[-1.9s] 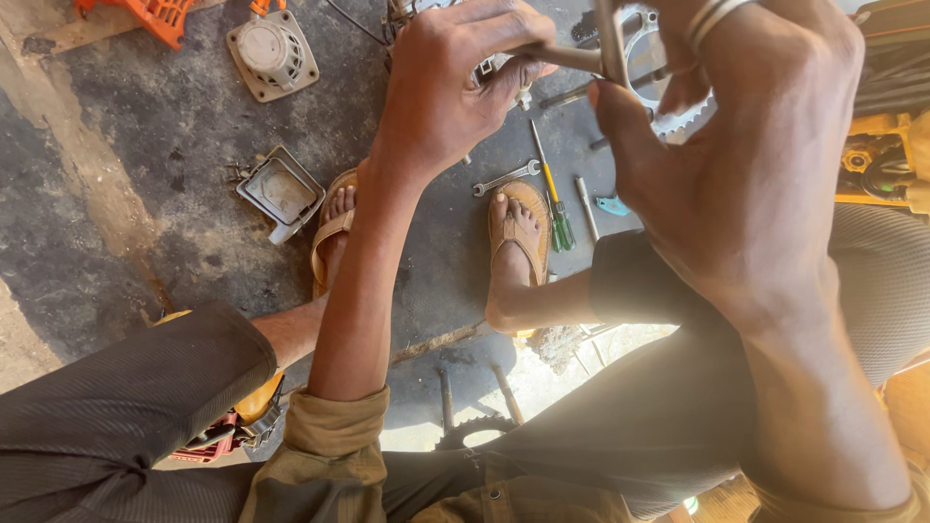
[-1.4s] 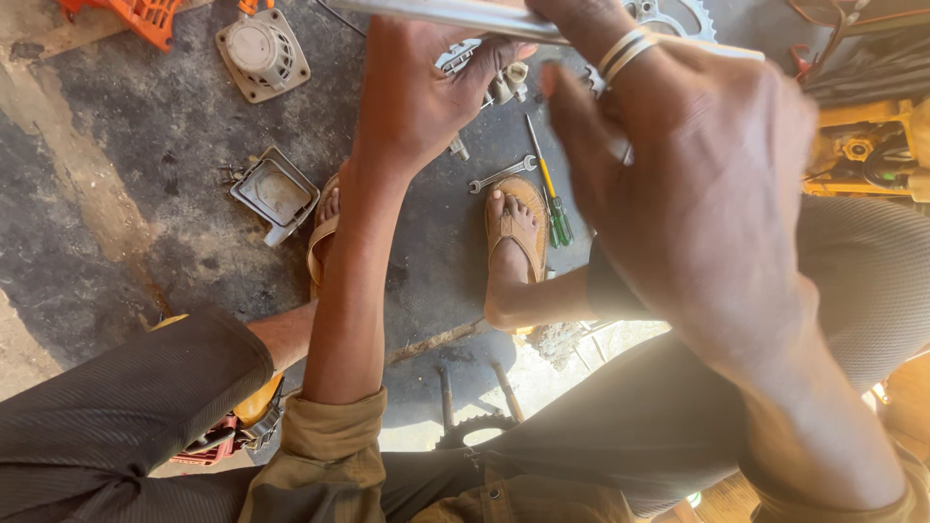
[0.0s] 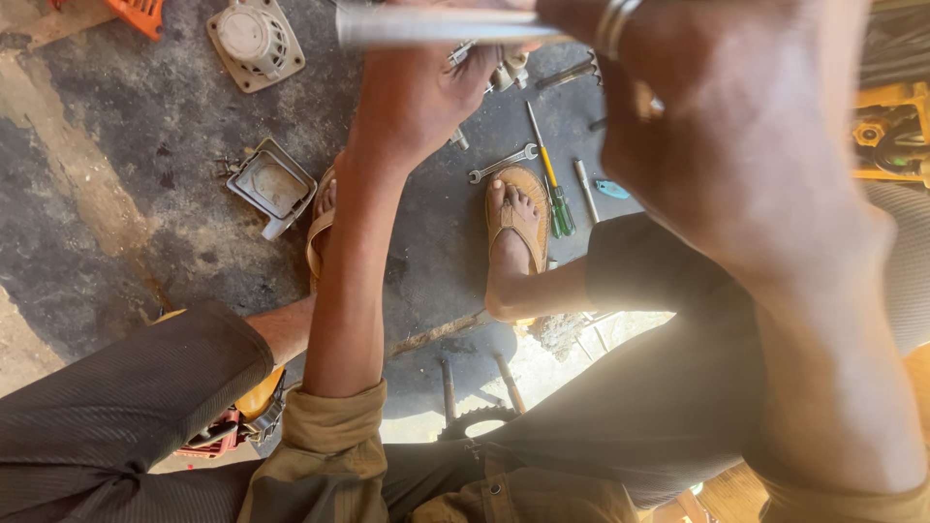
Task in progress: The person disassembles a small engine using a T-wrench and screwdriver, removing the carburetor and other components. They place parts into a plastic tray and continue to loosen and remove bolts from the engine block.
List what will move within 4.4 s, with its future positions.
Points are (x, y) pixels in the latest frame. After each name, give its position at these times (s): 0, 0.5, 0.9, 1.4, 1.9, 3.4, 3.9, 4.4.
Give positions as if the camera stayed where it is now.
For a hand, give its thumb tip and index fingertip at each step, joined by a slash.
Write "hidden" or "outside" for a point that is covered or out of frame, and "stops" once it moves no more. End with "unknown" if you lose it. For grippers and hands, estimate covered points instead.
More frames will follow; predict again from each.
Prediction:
steel T-handle socket wrench: (487, 26) (558, 14) (603, 41) (562, 8) (516, 25) hidden (427, 6) (526, 10)
left hand: (533, 36)/(538, 14) (543, 17)/outside (543, 34)/(549, 10) (544, 12)/outside (514, 14)/outside unknown
right hand: (615, 111)/(590, 47) (599, 112)/(608, 56) (601, 95)/(579, 51) (646, 93)/(667, 61) (607, 71)/(612, 69) (553, 144)/(541, 127) (655, 88)/(653, 50) (597, 118)/(630, 31)

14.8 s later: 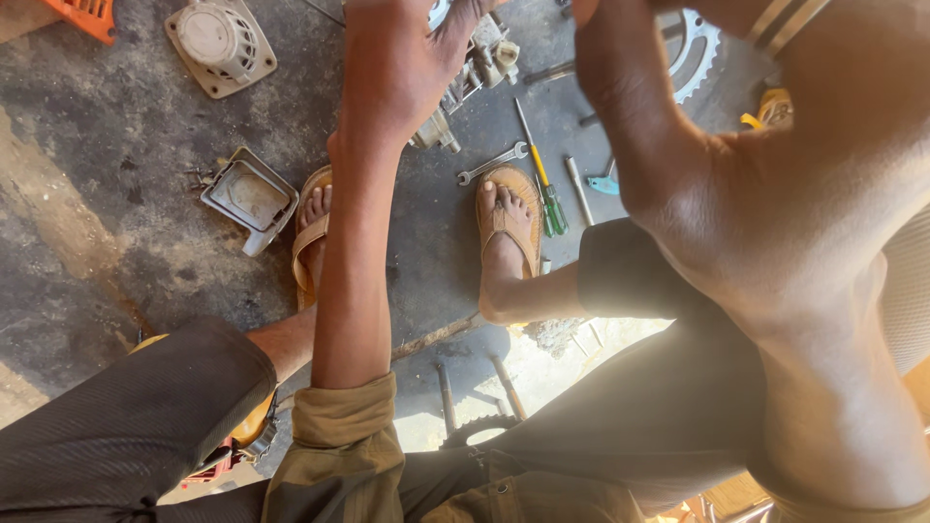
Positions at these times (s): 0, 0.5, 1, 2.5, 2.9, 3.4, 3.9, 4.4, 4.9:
steel T-handle socket wrench: hidden hidden (542, 18) (264, 7) (278, 19) (291, 25) (295, 42) stops
right hand: (648, 67)/(683, 15) (738, 65)/(785, 13) unknown

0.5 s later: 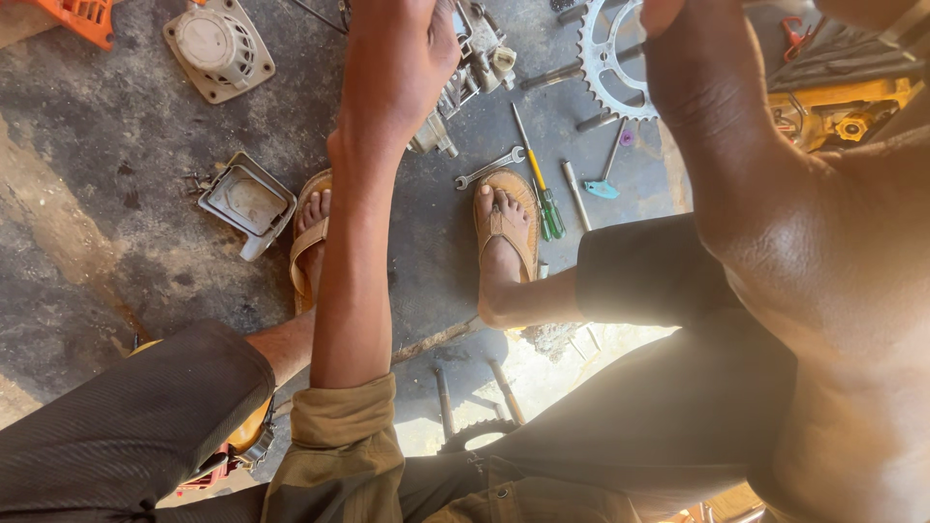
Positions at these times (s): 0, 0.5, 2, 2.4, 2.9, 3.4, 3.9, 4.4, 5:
steel T-handle socket wrench: hidden (538, 22) (259, 9) (273, 21) (286, 27) (290, 44) (293, 48) (292, 48) (289, 58)
left hand: outside/(442, 4) outside outside/(299, 1) outside/(297, 22) outside/(307, 26) outside/(316, 36) outside/(316, 42) outside/(314, 45) outside/(311, 51)

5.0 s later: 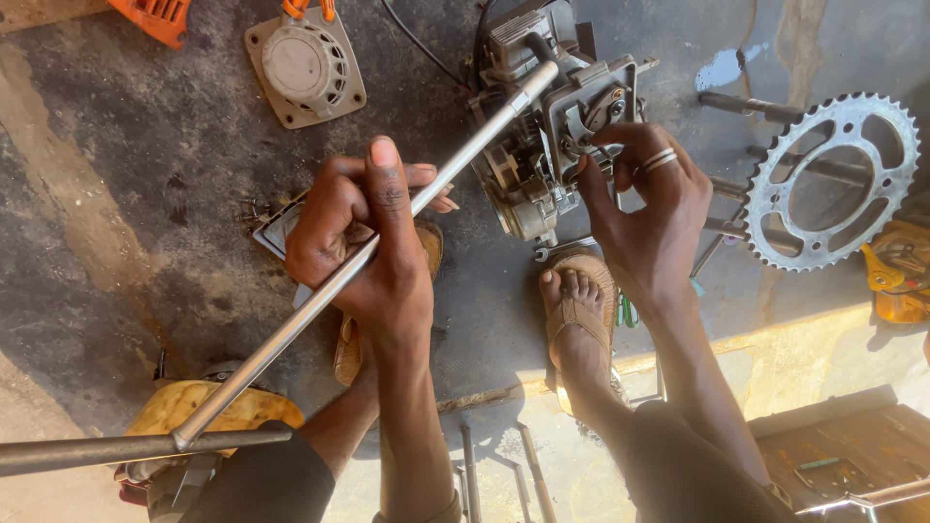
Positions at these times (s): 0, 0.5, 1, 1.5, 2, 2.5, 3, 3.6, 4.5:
small metal baffle plate: (593, 116) (593, 116) (593, 116) (591, 128) (600, 128) (595, 130) (616, 96) hidden hidden
left hand: (387, 155)/(397, 225) (401, 158)/(404, 229) (406, 158)/(408, 226) (407, 156)/(407, 223) (402, 158)/(402, 224) (397, 160)/(400, 229) stops
right hand: (583, 158)/(601, 144) (597, 163)/(604, 130) (580, 155)/(595, 128) (595, 159)/(607, 142) (592, 159)/(605, 131) (583, 162)/(607, 136) (604, 101)/(628, 108) (586, 173)/(600, 152) (574, 160)/(582, 146)

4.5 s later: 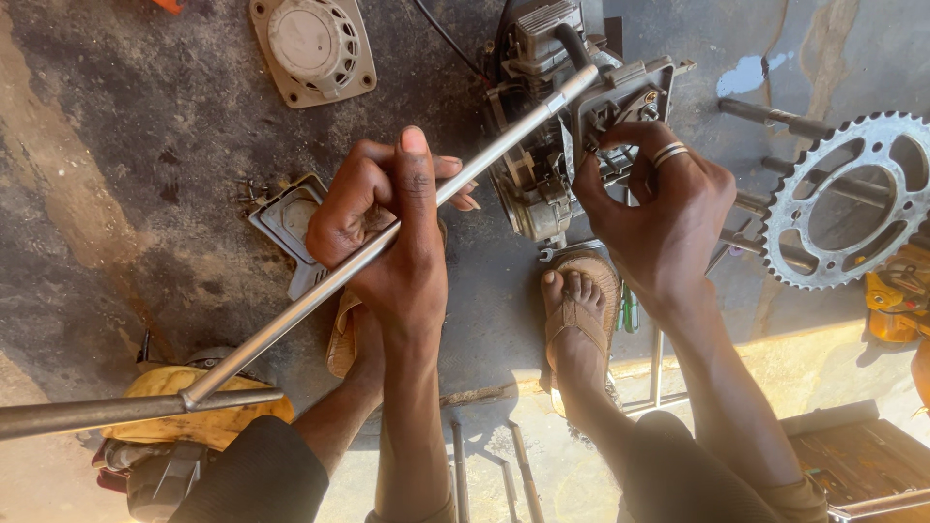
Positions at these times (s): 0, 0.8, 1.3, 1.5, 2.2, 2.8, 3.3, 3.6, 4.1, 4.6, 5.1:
steel T-handle socket wrench: (389, 235) (263, 269) (1, 417) (10, 407) (295, 215) (418, 87) (417, 99) stops
gray plastic tray-shaped cover: (294, 227) (294, 227) (294, 227) (294, 227) (294, 227) (294, 227) (284, 233) (347, 194) (385, 159) stops
small metal baffle plate: hidden hidden (327, 248) (317, 245) (268, 226) (268, 226) (317, 198) (338, 185) (384, 149) stops
left hand: (416, 146)/(416, 216) (293, 171)/(323, 226) (87, 294)/(167, 337) (120, 284)/(191, 334) (371, 145)/(360, 190) (441, 93)/(413, 61) (321, 219)/(270, 240) (369, 213)/(321, 205) (283, 192)/(232, 211) (273, 173)/(250, 167) (284, 182)/(261, 175)
right hand: (595, 155)/(605, 140) (530, 249)/(529, 271) (340, 240)/(339, 233) (350, 249)/(336, 227) (472, 250)/(459, 234) (487, 258)/(474, 241) (480, 267)/(470, 251) (479, 265)/(472, 246) (477, 263)/(475, 245) (491, 263)/(484, 243) (495, 265)/(486, 245)

